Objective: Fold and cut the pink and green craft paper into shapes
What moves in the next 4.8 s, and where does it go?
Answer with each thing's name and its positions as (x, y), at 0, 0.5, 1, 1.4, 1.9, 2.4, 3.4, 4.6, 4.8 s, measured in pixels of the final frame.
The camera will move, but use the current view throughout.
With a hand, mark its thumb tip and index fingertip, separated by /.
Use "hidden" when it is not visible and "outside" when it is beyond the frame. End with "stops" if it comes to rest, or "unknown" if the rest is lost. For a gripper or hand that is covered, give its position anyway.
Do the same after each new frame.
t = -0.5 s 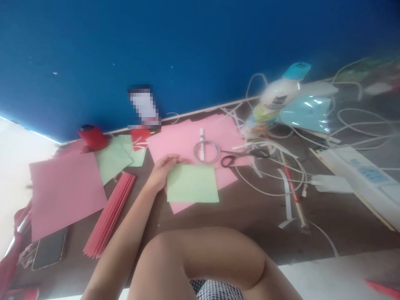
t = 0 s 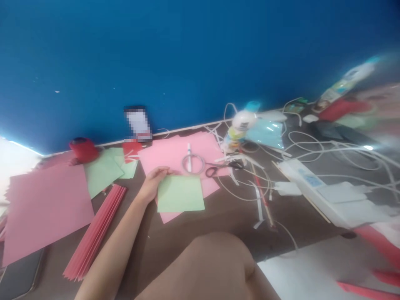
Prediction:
light green paper sheet: (180, 193) (179, 193) (178, 195) (178, 196) (177, 194) (180, 195) (183, 196) (171, 170) (169, 172)
black-handled scissors: (221, 167) (221, 167) (215, 170) (213, 169) (215, 169) (215, 173) (258, 164) (208, 163) (205, 164)

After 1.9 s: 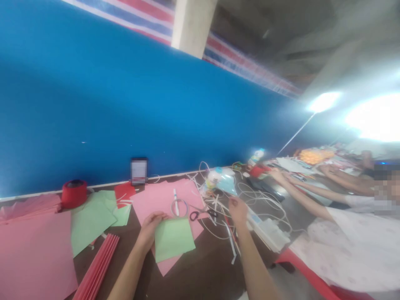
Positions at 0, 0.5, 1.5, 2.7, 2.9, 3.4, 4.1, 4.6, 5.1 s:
light green paper sheet: (174, 238) (176, 240) (177, 241) (168, 214) (165, 217) (164, 212) (167, 209) (156, 201) (152, 199)
black-handled scissors: (202, 212) (202, 216) (229, 210) (200, 206) (198, 207) (191, 206) (193, 205) (191, 205) (183, 213)
left hand: (163, 216)/(163, 214) (166, 217)/(165, 214) (167, 218)/(166, 215) (161, 213)/(159, 210) (170, 220)/(165, 215) (164, 216)/(158, 207) (165, 219)/(164, 217) (157, 215)/(153, 208) (157, 216)/(149, 206)
right hand: (232, 199)/(230, 197) (197, 217)/(207, 214) (222, 205)/(224, 203) (187, 208)/(188, 209) (186, 208)/(186, 210) (179, 213)/(180, 215) (181, 212)/(183, 214) (181, 213)/(183, 215) (177, 219)/(181, 226)

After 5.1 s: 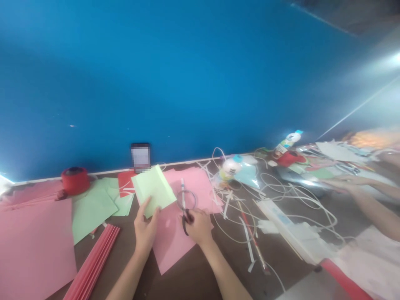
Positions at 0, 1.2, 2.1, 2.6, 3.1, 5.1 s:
light green paper sheet: (154, 190) (176, 199) (182, 196) (177, 197) (176, 199) (175, 204)
black-handled scissors: (186, 213) (202, 200) stops
left hand: (159, 210)/(150, 198) (168, 218)/(172, 215) (175, 217)/(155, 197) (172, 214)/(151, 199) (176, 216)/(166, 202) (173, 218)/(167, 209)
right hand: (183, 214)/(188, 222) (191, 206)/(188, 204) (190, 203)/(190, 205) (188, 206)/(188, 207) (191, 204)/(190, 208) unknown

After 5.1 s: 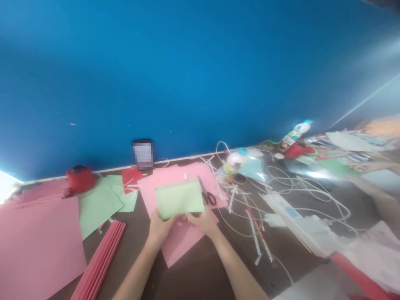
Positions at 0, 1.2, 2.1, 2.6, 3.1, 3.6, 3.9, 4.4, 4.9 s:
light green paper sheet: (179, 199) (174, 195) (174, 195) (175, 194) (176, 200) (175, 200) (177, 199) (189, 195) (180, 198)
left hand: (178, 213)/(172, 204) (171, 207)/(169, 205) (173, 209)/(172, 207) (172, 208)/(169, 205) (182, 211)/(182, 208) (180, 214)/(181, 211) (175, 215)/(178, 216) (168, 207)/(170, 208) (175, 216)/(181, 211)

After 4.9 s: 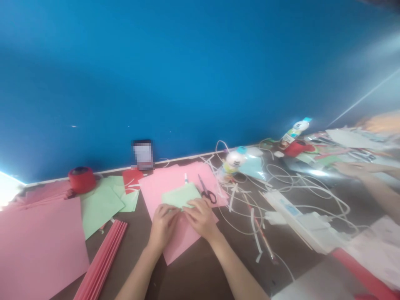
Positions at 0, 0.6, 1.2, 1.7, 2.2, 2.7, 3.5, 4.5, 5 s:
left hand: (176, 215)/(181, 210) (175, 216)/(179, 214) (175, 216)/(182, 212) (172, 214)/(176, 212) (170, 211)/(175, 202) (170, 214)/(177, 210) (165, 209)/(170, 206) (175, 214)/(180, 210) (172, 213)/(177, 212)
right hand: (188, 210)/(184, 209) (191, 209)/(188, 210) (190, 208)/(184, 210) (199, 203)/(192, 206) (192, 208)/(186, 208) (189, 210)/(187, 213) (203, 200)/(200, 201) (196, 200)/(202, 192) (197, 199)/(204, 191)

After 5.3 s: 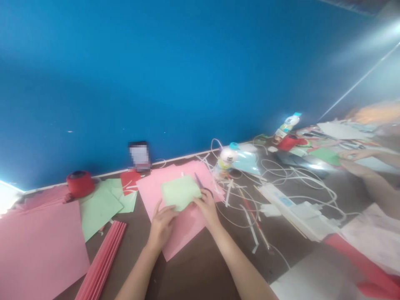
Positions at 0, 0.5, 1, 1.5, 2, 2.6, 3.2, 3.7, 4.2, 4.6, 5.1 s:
light green paper sheet: (181, 193) (180, 211) (176, 217) (178, 234) (167, 229) stops
thin tape roll: (189, 192) (189, 192) (189, 192) (189, 192) (188, 194) (208, 205) stops
white pen: (182, 174) (182, 174) (182, 174) (182, 174) (182, 187) (155, 186) stops
left hand: (171, 215)/(180, 215) (176, 214)/(179, 208) (170, 206)/(169, 196) (161, 207)/(163, 199) (162, 200)/(164, 196) (162, 201)/(166, 200) stops
right hand: (193, 197)/(199, 190) (194, 195)/(193, 194) (187, 198)/(184, 197) (184, 202)/(181, 203) (166, 199)/(164, 200) (167, 198)/(164, 197) (167, 198)/(167, 199) stops

